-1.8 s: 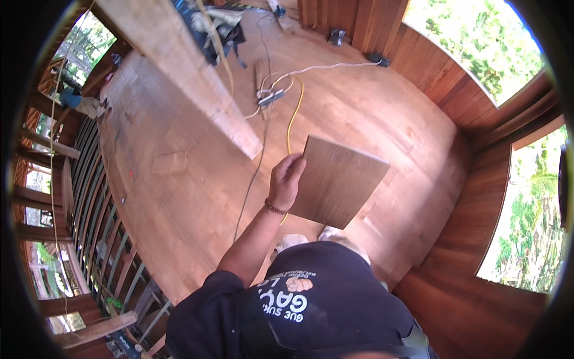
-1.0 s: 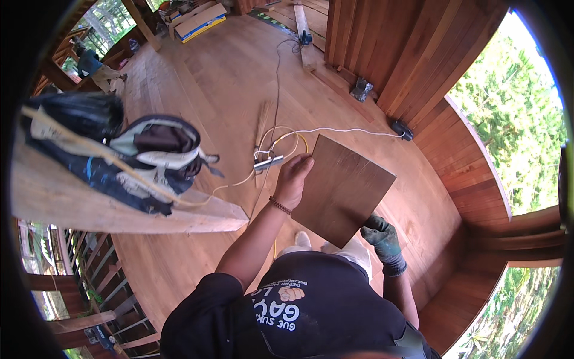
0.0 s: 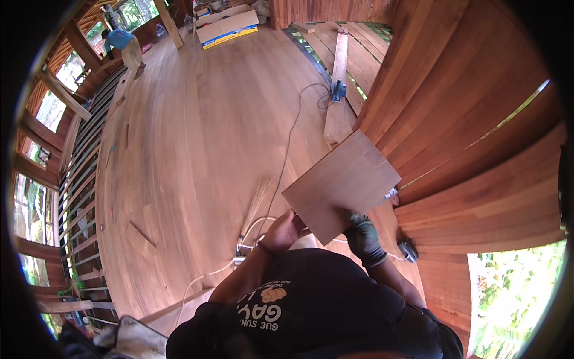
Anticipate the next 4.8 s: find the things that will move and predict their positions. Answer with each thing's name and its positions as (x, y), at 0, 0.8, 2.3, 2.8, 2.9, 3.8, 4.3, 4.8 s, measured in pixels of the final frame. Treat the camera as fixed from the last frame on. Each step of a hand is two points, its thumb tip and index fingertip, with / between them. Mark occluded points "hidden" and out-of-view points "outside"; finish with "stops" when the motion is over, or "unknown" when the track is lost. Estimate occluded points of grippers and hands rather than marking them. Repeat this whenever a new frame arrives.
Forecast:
short rectangular wooden board: (341, 186) (291, 58) (329, 65) (333, 74) (332, 74) (333, 71) stops
blue electric hand planer: (338, 91) (338, 91) (339, 90) (340, 82) (339, 80) (339, 70) (341, 68) (342, 66)
left hand: (285, 206)/(306, 203) (263, 56)/(266, 61) (336, 58)/(330, 57) (341, 66)/(338, 65) (341, 66)/(338, 64) (345, 68)/(350, 67) stops
right hand: (351, 215)/(342, 206) (326, 56)/(319, 57) (333, 94)/(340, 98) (335, 87)/(343, 88) (335, 84)/(343, 86) (335, 74)/(340, 75) (337, 72)/(342, 72) (337, 71)/(342, 70)

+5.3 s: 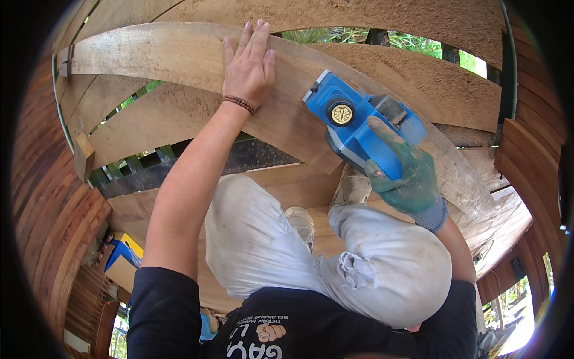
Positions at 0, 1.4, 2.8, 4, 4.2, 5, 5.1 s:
short rectangular wooden board: (293, 115) (301, 113) hidden (304, 99) (306, 98) (299, 100) (299, 99)
blue electric hand planer: (361, 124) (394, 160) (354, 120) (380, 166) (385, 164) (364, 141) (363, 140)
right hand: (382, 163)/(375, 121) (410, 198)/(411, 165) (373, 157)/(365, 116) (397, 200)/(396, 168) (402, 199)/(401, 166) (384, 177)/(375, 140) (380, 176)/(372, 138)

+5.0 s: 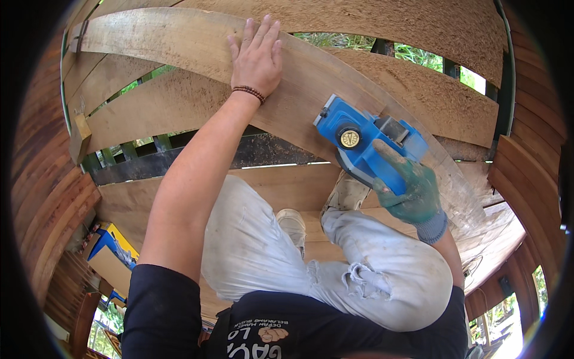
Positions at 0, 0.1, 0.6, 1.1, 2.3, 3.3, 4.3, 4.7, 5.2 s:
short rectangular wooden board: (305, 101) (305, 99) (304, 97) (311, 99) (304, 92) (299, 89) (309, 99) (308, 90) (308, 95)
blue electric hand planer: (368, 144) (366, 142) (358, 134) (374, 179) (354, 136) (354, 123) (369, 169) (351, 150) (419, 168)
right hand: (384, 180)/(379, 143) (381, 179)/(376, 140) (376, 177)/(368, 136) (391, 215)/(388, 182) (372, 177)/(367, 139) (371, 165)/(369, 123) (384, 206)/(383, 172) (357, 186)/(355, 151) (430, 204)/(440, 172)

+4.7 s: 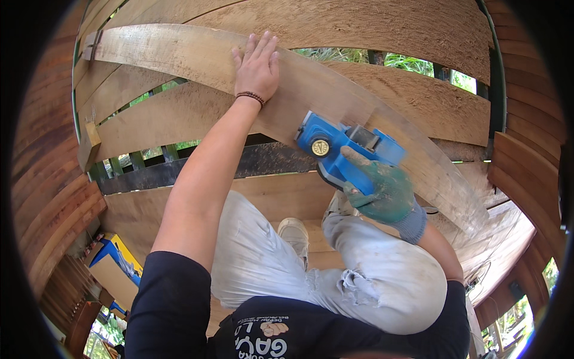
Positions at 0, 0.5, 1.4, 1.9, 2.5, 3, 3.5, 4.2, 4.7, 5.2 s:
short rectangular wooden board: (305, 101) (306, 106) (297, 109) (254, 102) (272, 97) (352, 262) outside outside outside outside
blue electric hand planer: (346, 153) (413, 166) (411, 164) (410, 163) (413, 163) (422, 169) stops
left hand: (275, 54)/(274, 37) (275, 54)/(272, 37) (242, 94)/(242, 104) (183, 106)/(193, 114) (178, 117)/(193, 112) (170, 291)/(198, 301) outside outside outside outside
right hand: (352, 183)/(347, 148) (426, 197)/(432, 164) (426, 192)/(428, 161) (425, 191)/(427, 161) (428, 190)/(442, 156) (424, 330)/(430, 300) outside outside outside outside

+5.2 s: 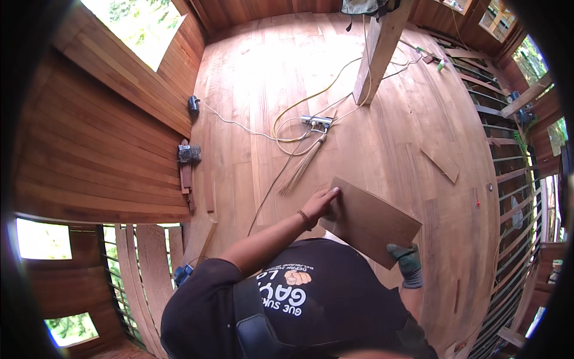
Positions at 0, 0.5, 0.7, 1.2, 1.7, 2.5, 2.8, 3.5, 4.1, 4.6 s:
short rectangular wooden board: (370, 222) (269, 118) (238, 98) (235, 40) (259, 24) outside outside outside outside outside
left hand: (333, 192)/(337, 199) (260, 107)/(268, 108) (234, 85)/(239, 88) (216, 39)/(220, 48) (237, 26)/(239, 27) outside/(320, 2) outside outside outside outside
right hand: (394, 249)/(388, 245) (321, 107)/(310, 105) (296, 78)/(288, 75) (245, 26)/(243, 31) (275, 21)/(272, 21) outside outside outside outside (431, 0)/(434, 3)

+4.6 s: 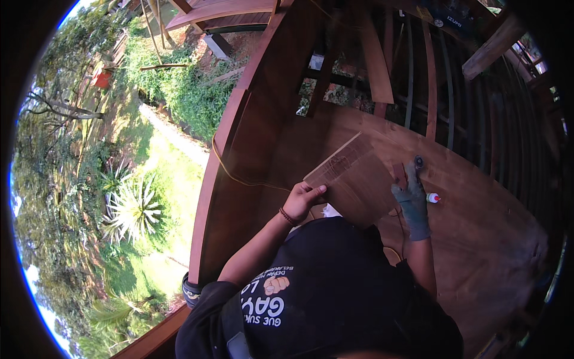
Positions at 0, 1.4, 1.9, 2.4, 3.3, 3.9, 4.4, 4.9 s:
short rectangular wooden board: (354, 181) (339, 105) (330, 115) (329, 92) (329, 101) (319, 91) stops
left hand: (322, 186)/(327, 185) (294, 113)/(292, 116) (296, 102)/(294, 103) (298, 95)/(298, 96) (294, 103)/(290, 103) (306, 112)/(302, 115) (309, 100)/(309, 98) (310, 96)/(308, 96)
right hand: (399, 186)/(405, 171) (355, 106)/(356, 106) (330, 114)/(330, 116) (336, 83)/(332, 83) (327, 77)/(326, 79) (327, 83)/(325, 81) (317, 80)/(321, 79) (322, 78)/(323, 75)

